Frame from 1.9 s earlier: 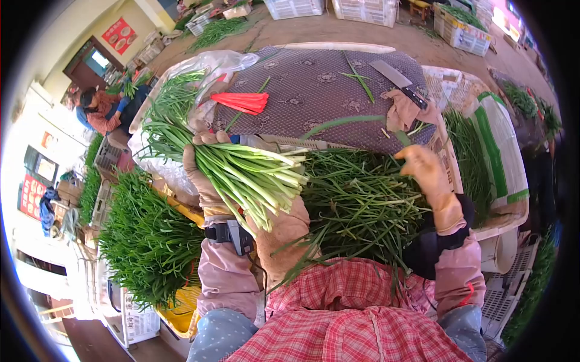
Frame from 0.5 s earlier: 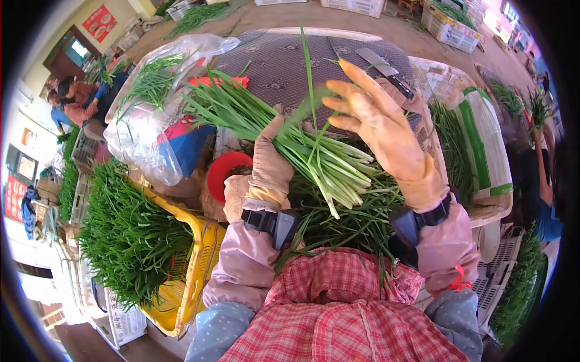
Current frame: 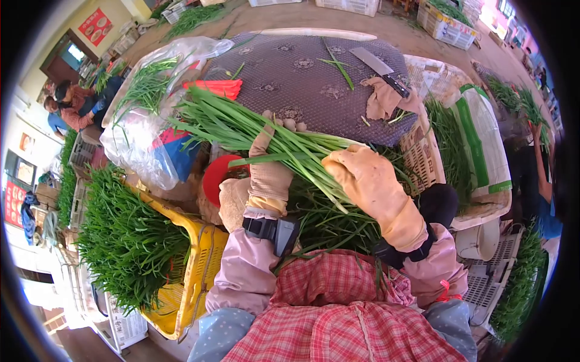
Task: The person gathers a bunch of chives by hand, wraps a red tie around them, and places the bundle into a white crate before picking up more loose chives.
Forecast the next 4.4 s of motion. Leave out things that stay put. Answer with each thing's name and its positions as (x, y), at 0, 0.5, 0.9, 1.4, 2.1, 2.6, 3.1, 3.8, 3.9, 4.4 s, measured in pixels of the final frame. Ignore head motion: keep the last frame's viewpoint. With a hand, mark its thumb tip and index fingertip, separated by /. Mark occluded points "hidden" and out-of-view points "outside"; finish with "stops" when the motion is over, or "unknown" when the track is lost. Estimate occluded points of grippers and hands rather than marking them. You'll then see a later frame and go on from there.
bunch of trimmed chives: (276, 143) (283, 147) (278, 142) (276, 144) (249, 126) (208, 163) (211, 152) (215, 150) (217, 152) (231, 149)
single red tie: hidden hidden hidden hidden hidden hidden hidden hidden (280, 87) (295, 84)
left hand: (264, 127)/(269, 118) (267, 124)/(280, 125) (271, 122)/(281, 118) (264, 116)/(273, 124) (270, 129)/(286, 129) (216, 150)/(212, 147) (223, 144)/(219, 142) (223, 141)/(219, 139) (223, 142)/(219, 140) (235, 138)/(229, 135)
right hand: (333, 171)/(332, 162) (351, 161)/(344, 151) (347, 160)/(348, 150) (342, 172)/(345, 170) (302, 186)/(308, 141) (246, 98)/(246, 94) (239, 98)/(242, 96) (249, 91)/(254, 92) (299, 80)/(304, 83) (316, 111)/(329, 106)

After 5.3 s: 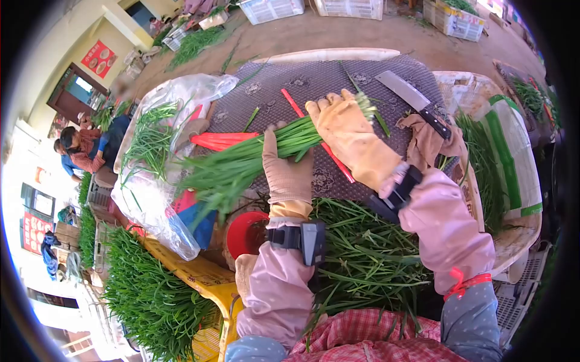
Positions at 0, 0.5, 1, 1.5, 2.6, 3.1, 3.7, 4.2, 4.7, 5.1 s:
bunch of trimmed chives: (276, 147) (285, 160) (283, 161) (284, 160) (297, 125) (293, 134) (291, 131) stops
bundle of red ties: (222, 140) (222, 140) (228, 147) (210, 139) (202, 136) stops
left hand: (266, 135)/(275, 125) (237, 155)/(237, 133) (225, 150)/(231, 142) (202, 142)/(205, 133) (316, 125)/(334, 101) (317, 156)/(305, 107) (320, 154)/(302, 108) (322, 149)/(305, 103) (322, 154)/(295, 107) (324, 154)/(296, 110)
right hand: (330, 129)/(316, 107) (328, 138)/(314, 120) (330, 139)/(313, 119) (331, 140)/(312, 117) (330, 183)/(334, 175) (350, 179)/(347, 168) (358, 145)/(358, 143) (386, 260)/(386, 252) (355, 150)/(365, 143) (367, 194)/(371, 191)

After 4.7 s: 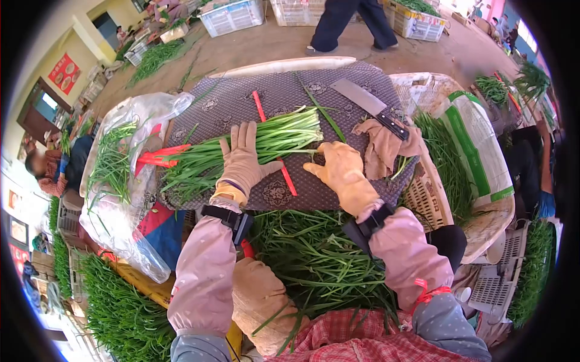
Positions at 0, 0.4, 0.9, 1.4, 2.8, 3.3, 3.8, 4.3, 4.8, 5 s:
left hand: (279, 167)/(250, 122) (281, 166)/(252, 125) (279, 163)/(250, 127) (285, 170)/(269, 123) (350, 171)/(344, 155) stops
right hand: (312, 160)/(322, 152) (326, 203)/(330, 199) (313, 137)/(316, 129) (374, 254)/(376, 240) (438, 224)/(447, 231) (427, 232)/(429, 218) (456, 207)/(449, 211) (426, 231)/(432, 220) (424, 219)/(428, 215) (424, 217)/(425, 215)

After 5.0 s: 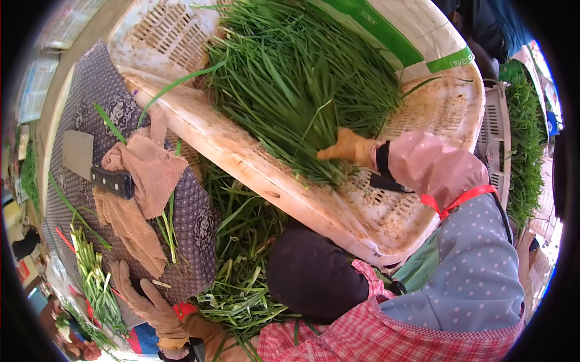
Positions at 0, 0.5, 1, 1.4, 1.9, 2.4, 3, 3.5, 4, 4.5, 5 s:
large bunch of untrimmed chives: (295, 118) (292, 122) (287, 121) (284, 124) (281, 126) (284, 133) (291, 140) (199, 322) (186, 320) (181, 316) (179, 304)
left hand: (140, 281)/(122, 265) (139, 281)/(123, 265) (139, 280)/(122, 264) (140, 281)/(123, 265) (140, 281)/(123, 265) (140, 280)/(123, 265) (190, 344)/(148, 302) unknown
right hand: (318, 158)/(326, 137) (330, 150)/(333, 114) (314, 163)/(326, 140) (319, 156)/(338, 131) (313, 158)/(324, 151) (312, 153)/(312, 166) (323, 163)/(315, 179) outside outside/(224, 355) outside/(256, 330) (186, 357)/(183, 314)

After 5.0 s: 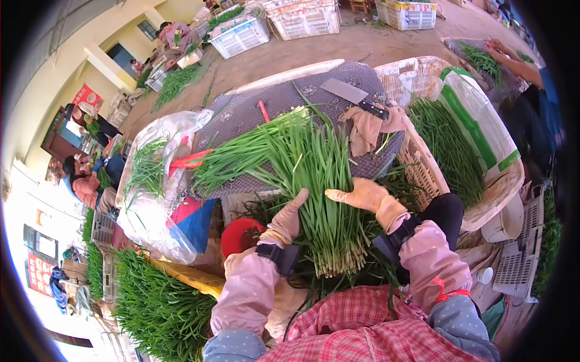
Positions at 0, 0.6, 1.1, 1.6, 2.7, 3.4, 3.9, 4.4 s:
large bunch of untrimmed chives: (322, 195) (324, 168) (342, 199) (344, 201) (304, 203) (302, 211) (272, 212) (267, 222)
left hand: (305, 193)/(320, 191) (344, 214)/(323, 169) (350, 227)/(340, 171) (356, 212)/(344, 173) (273, 151)/(277, 159) (243, 152)/(258, 153) (156, 154)/(180, 152) (153, 166)/(192, 165)
right hand: (328, 196)/(341, 186) (343, 208)/(345, 155) (343, 228)/(328, 174) (332, 195)/(326, 160) (431, 212)/(419, 195) (335, 253)/(340, 207) (370, 196)/(357, 204) (335, 190)/(340, 181)

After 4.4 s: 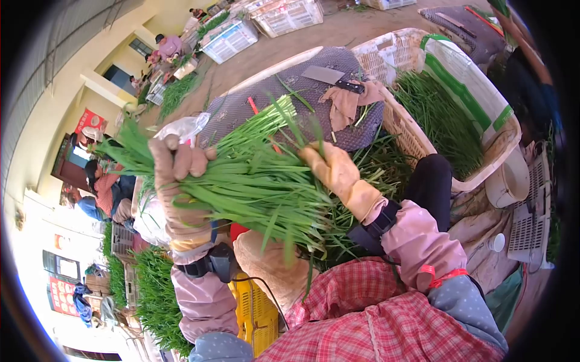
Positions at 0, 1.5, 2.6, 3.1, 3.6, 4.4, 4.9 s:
large bunch of untrimmed chives: (240, 186) (251, 179) (226, 140) (211, 156) (211, 141) (226, 120) (216, 136)
left hand: (148, 145)/(173, 142) (156, 126)/(170, 125) (133, 100)/(147, 90) (127, 98)/(147, 102) (121, 90)/(140, 89) (121, 77)/(135, 71) (116, 97)/(127, 89)
right hand: (305, 158)/(313, 151) (332, 199)/(324, 187) (315, 166)/(286, 177) (335, 196)/(321, 158) (361, 227)/(344, 217) (295, 201)/(263, 178) (338, 221)/(350, 212)

